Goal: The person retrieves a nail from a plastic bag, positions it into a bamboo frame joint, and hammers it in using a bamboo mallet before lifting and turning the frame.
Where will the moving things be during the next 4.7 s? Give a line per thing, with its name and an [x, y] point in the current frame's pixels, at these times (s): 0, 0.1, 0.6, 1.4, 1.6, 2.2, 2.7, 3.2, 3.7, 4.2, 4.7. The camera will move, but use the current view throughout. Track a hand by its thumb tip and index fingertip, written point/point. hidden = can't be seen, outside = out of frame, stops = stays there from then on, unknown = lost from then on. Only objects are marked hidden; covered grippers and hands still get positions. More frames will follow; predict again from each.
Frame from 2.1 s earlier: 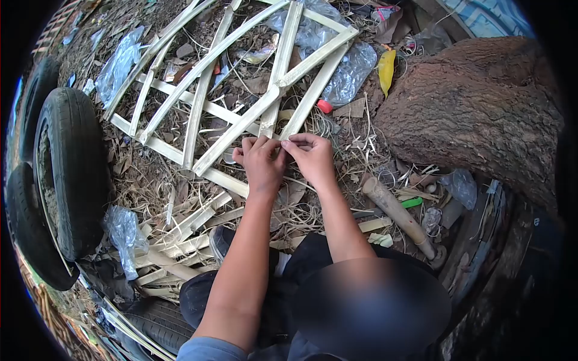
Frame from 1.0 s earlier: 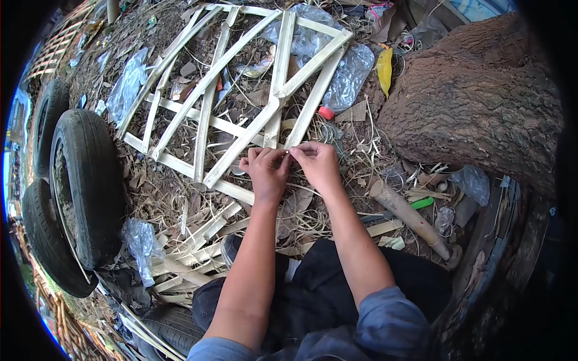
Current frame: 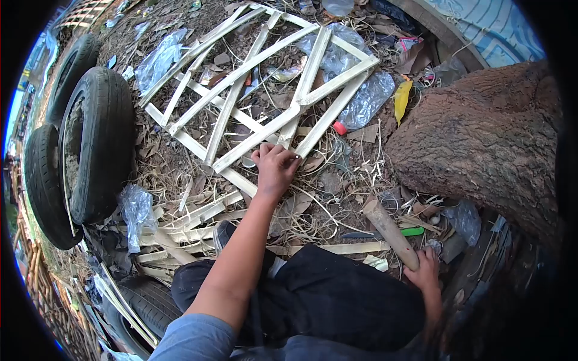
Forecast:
thick bamboo mallet: [391, 233] [390, 232] [353, 178] [337, 187] [339, 186] [346, 186] [338, 189] [347, 184] [340, 187] [345, 181] [352, 179]
right hand: [407, 269]/[417, 255] [408, 267]/[418, 253] [374, 230]/[382, 209] [366, 234]/[374, 210] [366, 235]/[375, 210] [369, 236]/[378, 208] [366, 236]/[374, 208] [363, 232]/[372, 206] stops

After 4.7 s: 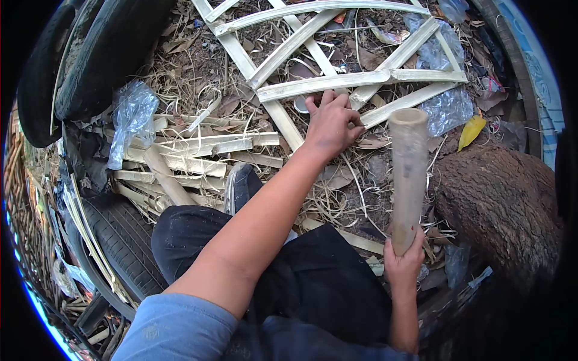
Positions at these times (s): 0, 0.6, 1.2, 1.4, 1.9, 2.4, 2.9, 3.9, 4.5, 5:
thick bamboo mallet: [407, 180] [405, 176] [394, 179] [385, 179] [411, 178] [403, 181] [387, 181] [407, 178] [449, 186] [404, 171]
left hand: [359, 133]/[356, 124] [358, 133]/[355, 125] [358, 134]/[355, 127] [358, 132]/[355, 126] [359, 136]/[356, 130] [358, 135]/[356, 127] [357, 132]/[355, 125] [357, 135]/[358, 116] [355, 136]/[355, 119] [350, 142]/[352, 122]

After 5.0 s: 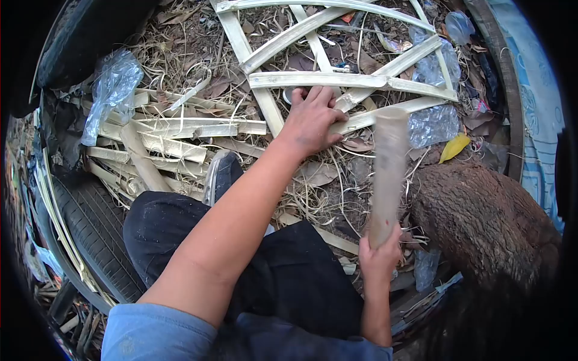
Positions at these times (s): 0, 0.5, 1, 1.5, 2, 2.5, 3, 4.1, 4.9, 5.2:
thick bamboo mallet: [387, 176] [369, 178] [410, 182] [422, 190] [377, 179] [419, 186] [374, 179] [399, 189] [377, 187] [367, 185]
left hand: [337, 141]/[343, 122] [334, 134]/[335, 101] [331, 135]/[334, 100] [328, 138]/[334, 100] [329, 135]/[335, 97] [326, 143]/[333, 104] [324, 136]/[333, 101] [355, 134]/[354, 123] [347, 132]/[346, 126] [348, 131]/[346, 124]
right hand: [367, 237]/[392, 219] [366, 235]/[392, 219] [367, 239]/[398, 224] [371, 232]/[396, 217] [365, 231]/[391, 211] [365, 237]/[393, 218] [361, 235]/[386, 210] [376, 244]/[395, 232] [368, 254]/[385, 231] [366, 256]/[383, 232]

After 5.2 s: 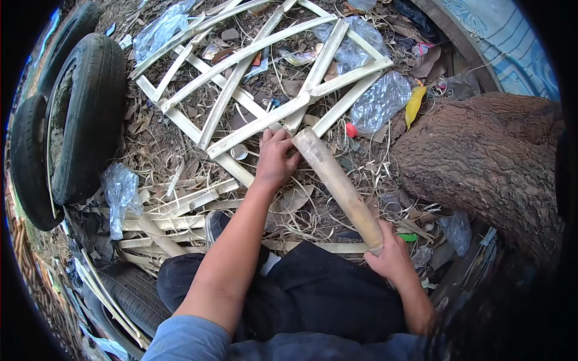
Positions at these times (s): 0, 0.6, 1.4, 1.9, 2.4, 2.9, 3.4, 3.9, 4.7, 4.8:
thick bamboo mallet: [340, 188] [347, 189] [377, 279] [377, 279] [377, 279] [377, 279] [377, 279] [377, 279] [361, 183] [361, 182]
left hand: [301, 153]/[296, 148] [301, 153]/[296, 148] [221, 320]/[218, 319] [217, 327]/[217, 326] [214, 326]/[213, 325] [214, 322]/[213, 322] [212, 325]/[209, 325] [213, 330]/[213, 332] [281, 192]/[279, 177] [283, 169]/[283, 157]

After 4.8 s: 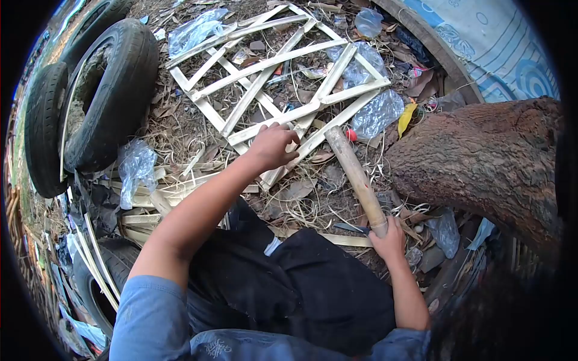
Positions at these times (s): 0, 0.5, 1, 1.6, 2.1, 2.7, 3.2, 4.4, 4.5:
thick bamboo mallet: [358, 180] [342, 185] [352, 184] [349, 185] [357, 185] [350, 183] [354, 180] [339, 188] [340, 184]
left hand: [294, 159]/[294, 150] [307, 151]/[303, 143] [307, 150]/[305, 145] [306, 151]/[303, 146] [301, 158]/[302, 129] [297, 159]/[291, 121] unknown
right hand: [374, 232]/[387, 218] [364, 240]/[371, 226] [366, 238]/[375, 224] [364, 240]/[373, 225] [368, 241]/[378, 227] [367, 239]/[377, 223] [367, 240]/[376, 223] [363, 241]/[375, 222] [362, 240]/[374, 221]

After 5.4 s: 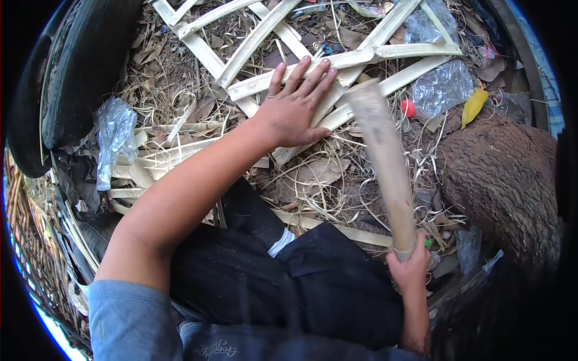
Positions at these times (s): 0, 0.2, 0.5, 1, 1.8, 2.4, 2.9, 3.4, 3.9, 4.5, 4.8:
thick bamboo mallet: [387, 164] [422, 163] [384, 171] [395, 163] [404, 166] [438, 156] [392, 165] [372, 167] [394, 156] [424, 155] [383, 167]
right hand: [391, 251]/[408, 233] [393, 251]/[412, 233] [392, 251]/[409, 232] [389, 250]/[407, 231] [391, 253]/[410, 235] [400, 245]/[421, 227] [394, 244]/[410, 227] [389, 245]/[406, 226] [392, 243]/[411, 224] [394, 245]/[415, 226] [393, 245]/[408, 228]

